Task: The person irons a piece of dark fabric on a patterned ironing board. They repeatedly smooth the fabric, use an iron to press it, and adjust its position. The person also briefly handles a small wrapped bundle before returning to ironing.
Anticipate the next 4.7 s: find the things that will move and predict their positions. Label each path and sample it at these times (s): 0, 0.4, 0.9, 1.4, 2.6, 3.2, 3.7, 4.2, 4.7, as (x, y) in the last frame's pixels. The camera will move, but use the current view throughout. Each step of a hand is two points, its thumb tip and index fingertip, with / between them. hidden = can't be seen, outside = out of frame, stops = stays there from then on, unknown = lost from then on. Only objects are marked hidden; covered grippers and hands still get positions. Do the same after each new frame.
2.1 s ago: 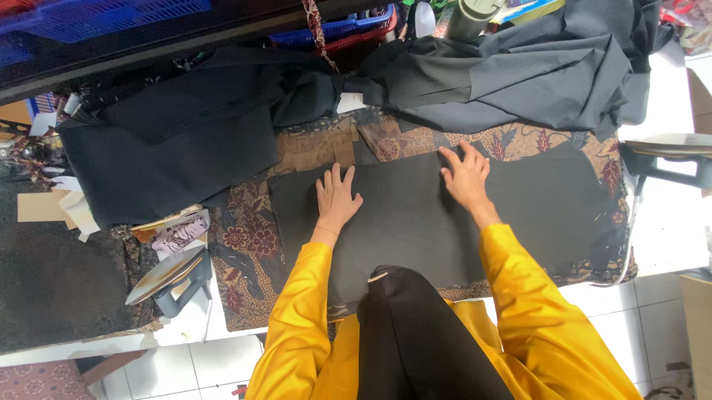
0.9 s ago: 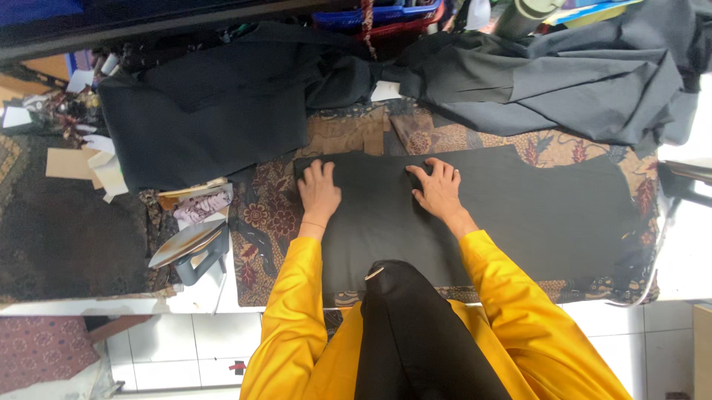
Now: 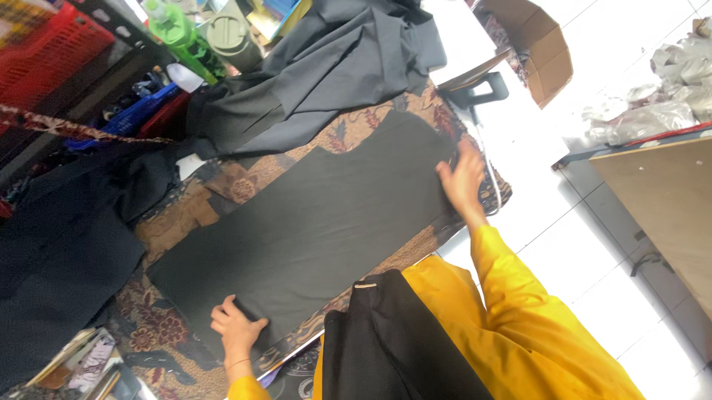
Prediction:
grey electric iron: (476, 83) (476, 83) (476, 83) (418, 138) (425, 183) (423, 141) (413, 130) stops
dark-backed batik fabric panel: (311, 228) (317, 227) (318, 226) (317, 234) (307, 235) (326, 221) (328, 230) (327, 231) (322, 231)
left hand: (266, 322)/(230, 296) (268, 321)/(233, 295) (270, 320)/(235, 293) (272, 323)/(238, 297) (262, 324)/(233, 297) (430, 208)/(431, 204) (458, 198)/(457, 198) (453, 203)/(452, 201) (452, 203)/(452, 202)
right hand: (442, 165)/(465, 143) (456, 153)/(464, 135) (479, 114)/(505, 101) (411, 130)/(429, 120) (417, 189)/(428, 180) (421, 149)/(427, 136) (406, 134)/(414, 123) (423, 130)/(416, 109) (403, 138)/(409, 119)

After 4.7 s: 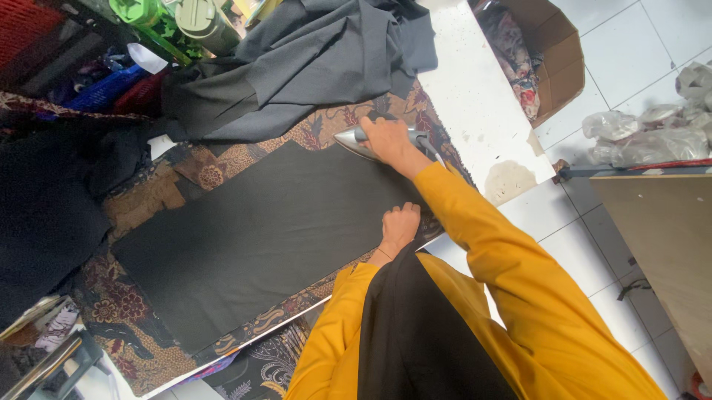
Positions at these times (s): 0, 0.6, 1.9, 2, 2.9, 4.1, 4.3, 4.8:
grey electric iron: (370, 141) (483, 101) stops
dark-backed batik fabric panel: (273, 231) (272, 234) (209, 291) (203, 307) outside outside stops
left hand: (412, 215)/(412, 213) (405, 199)/(403, 195) (186, 361)/(169, 380) (223, 329)/(200, 338) outside (238, 293)/(218, 276) (184, 316)/(152, 312) (253, 247)/(230, 226)
right hand: (363, 144)/(371, 124) (488, 117)/(501, 110) (278, 238)/(267, 223) (255, 258)/(240, 242) outside (243, 290)/(225, 273) (352, 212)/(355, 185) (313, 202)/(303, 170)

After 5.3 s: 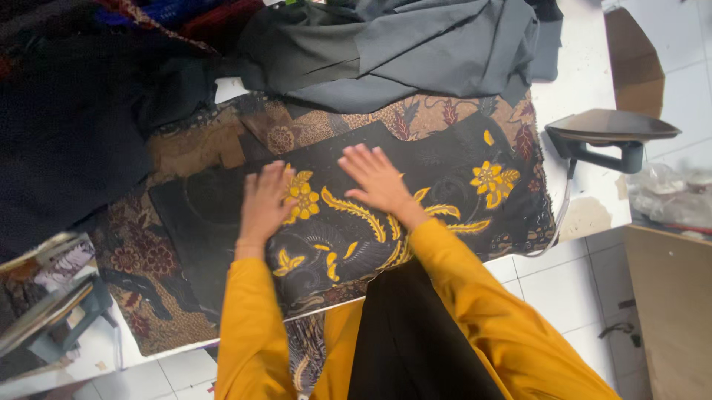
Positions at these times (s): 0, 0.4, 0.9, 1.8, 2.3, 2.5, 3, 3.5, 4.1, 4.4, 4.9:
plain dark fabric piece: hidden (368, 75) (383, 76) (463, 2) (463, 67) (473, 110) (381, 71) (340, 140) (358, 203) (349, 213) (352, 219)
left hand: (291, 206)/(280, 175) (274, 214)/(252, 184) (337, 122)/(326, 109) outside (427, 92)/(420, 94) (387, 113)/(433, 114) (127, 68)/(149, 53) (124, 242)/(132, 224) (232, 290)/(231, 292) (240, 300)/(230, 313) (264, 267)/(251, 259)
right hand: (356, 197)/(356, 161) (400, 212)/(412, 177) (434, 102)/(435, 94) (522, 30)/outside (591, 82)/(562, 60) (623, 175)/(592, 99) (641, 38)/(630, 30) (533, 104)/(538, 103) (511, 183)/(519, 186) (505, 197)/(516, 198) (478, 183)/(484, 169)

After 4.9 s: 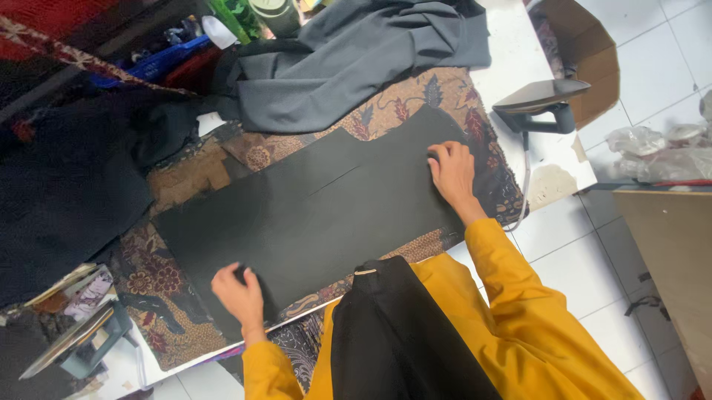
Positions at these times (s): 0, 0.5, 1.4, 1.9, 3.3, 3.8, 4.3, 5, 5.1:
grey electric iron: (540, 107) (540, 107) (540, 107) (540, 107) (438, 131) (443, 188) (431, 134) (361, 137) (348, 164)
plain dark fabric piece: (323, 217) (322, 224) (315, 217) (319, 200) (330, 202) (327, 202) (312, 212) stops
left hand: (247, 273)/(233, 268) (230, 242)/(226, 224) (224, 224)/(212, 203) (285, 218)/(269, 185) (289, 221)/(276, 188) (288, 223)/(274, 188) (377, 242)/(381, 219) (370, 252)/(381, 229) (369, 249)/(381, 228)
right hand: (433, 162)/(435, 149) (325, 184)/(315, 175) (312, 179)/(297, 164) (372, 189)/(364, 171) (431, 122)/(453, 120) (435, 189)/(456, 186) (432, 137)/(442, 124) (355, 153)/(364, 141) (347, 174)/(356, 158)

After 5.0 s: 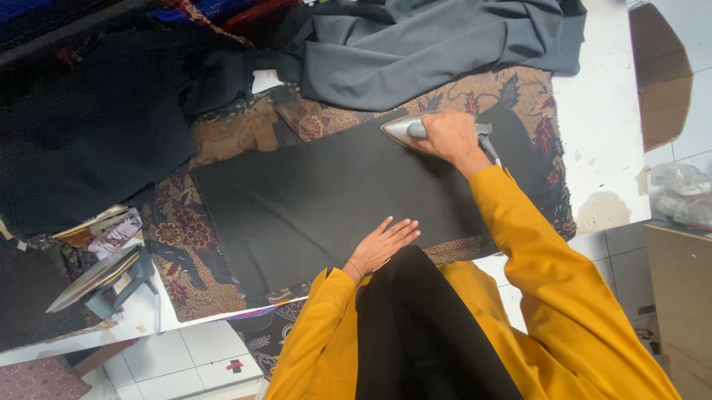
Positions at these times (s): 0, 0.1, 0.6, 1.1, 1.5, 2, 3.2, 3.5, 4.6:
grey electric iron: (423, 132) (402, 158) (356, 144) (344, 143) (397, 184) (435, 163) (263, 215) (304, 219) (499, 131)
left hand: (398, 250)/(416, 229) (398, 246)/(416, 228) (381, 249)/(390, 229) (264, 226)/(229, 213) (259, 209)/(230, 188) (294, 224)/(265, 202) (221, 276)/(201, 273) (250, 260)/(233, 245) (283, 208)/(248, 192)
right hand: (412, 147)/(425, 136) (398, 168)/(412, 153) (356, 157)/(365, 143) (336, 154)/(348, 142) (398, 190)/(407, 178) (433, 168)/(446, 157) (256, 230)/(259, 215) (303, 232)/(308, 217) (495, 123)/(517, 125)

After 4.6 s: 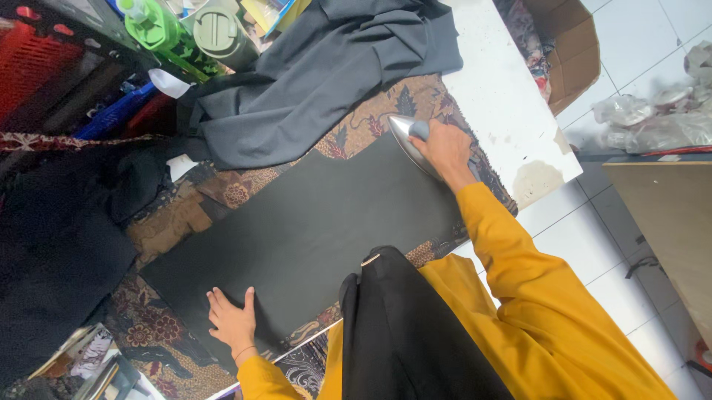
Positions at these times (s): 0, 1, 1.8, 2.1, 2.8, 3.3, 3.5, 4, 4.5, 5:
grey electric iron: (418, 144) (433, 198) (403, 205) (408, 193) (473, 106) (494, 99) stops
plain dark fabric piece: (306, 239) (306, 239) (306, 239) (306, 239) (316, 237) (322, 240) (314, 249) (253, 239) (252, 291) (217, 312)
black and yellow batik fabric panel: hidden hidden hidden hidden hidden (460, 217) (456, 188) (293, 279) (257, 306) (215, 369)
left hand: (252, 291)/(214, 289) (238, 301)/(200, 299) (338, 269)/(335, 260) (437, 258)/(440, 249) (449, 228)/(446, 226) (451, 205)/(443, 202) (446, 199)/(443, 194) (229, 333)/(231, 331) (277, 338)/(257, 352) (283, 368)/(277, 368)
right hand: (409, 141)/(431, 134) (426, 197)/(450, 193) (395, 213)/(408, 204) (406, 203)/(416, 189) (481, 121)/(491, 108) (506, 146)/(517, 141) (446, 211)/(452, 208) (404, 189)/(408, 156) (305, 245)/(293, 229) (228, 326)/(210, 335)

